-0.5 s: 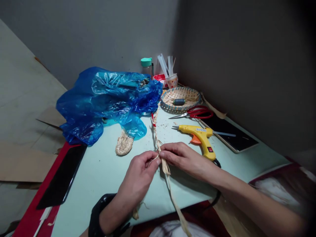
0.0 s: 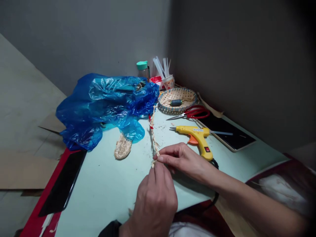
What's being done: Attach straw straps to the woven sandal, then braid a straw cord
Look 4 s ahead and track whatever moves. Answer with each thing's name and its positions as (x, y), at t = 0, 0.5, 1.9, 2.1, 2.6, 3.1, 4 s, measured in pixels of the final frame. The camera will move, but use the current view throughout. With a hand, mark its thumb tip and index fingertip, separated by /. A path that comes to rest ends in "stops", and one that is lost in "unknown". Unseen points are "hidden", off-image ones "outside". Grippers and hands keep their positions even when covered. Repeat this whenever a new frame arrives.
braided straw cord: (155, 151) (157, 150) hidden (158, 149) (157, 151) (157, 157) (157, 162)
pale straw husk strip: (209, 108) (209, 108) (202, 92) (203, 113) (171, 160) (166, 158) (164, 157)
left hand: (161, 176)/(163, 168) (168, 157)/(167, 157) unknown
right hand: (157, 157)/(159, 168) (159, 160)/(158, 164) (210, 100)/(207, 98) (208, 113)/(204, 116) (174, 157)/(170, 157) (167, 161)/(164, 154) (162, 160)/(159, 144)

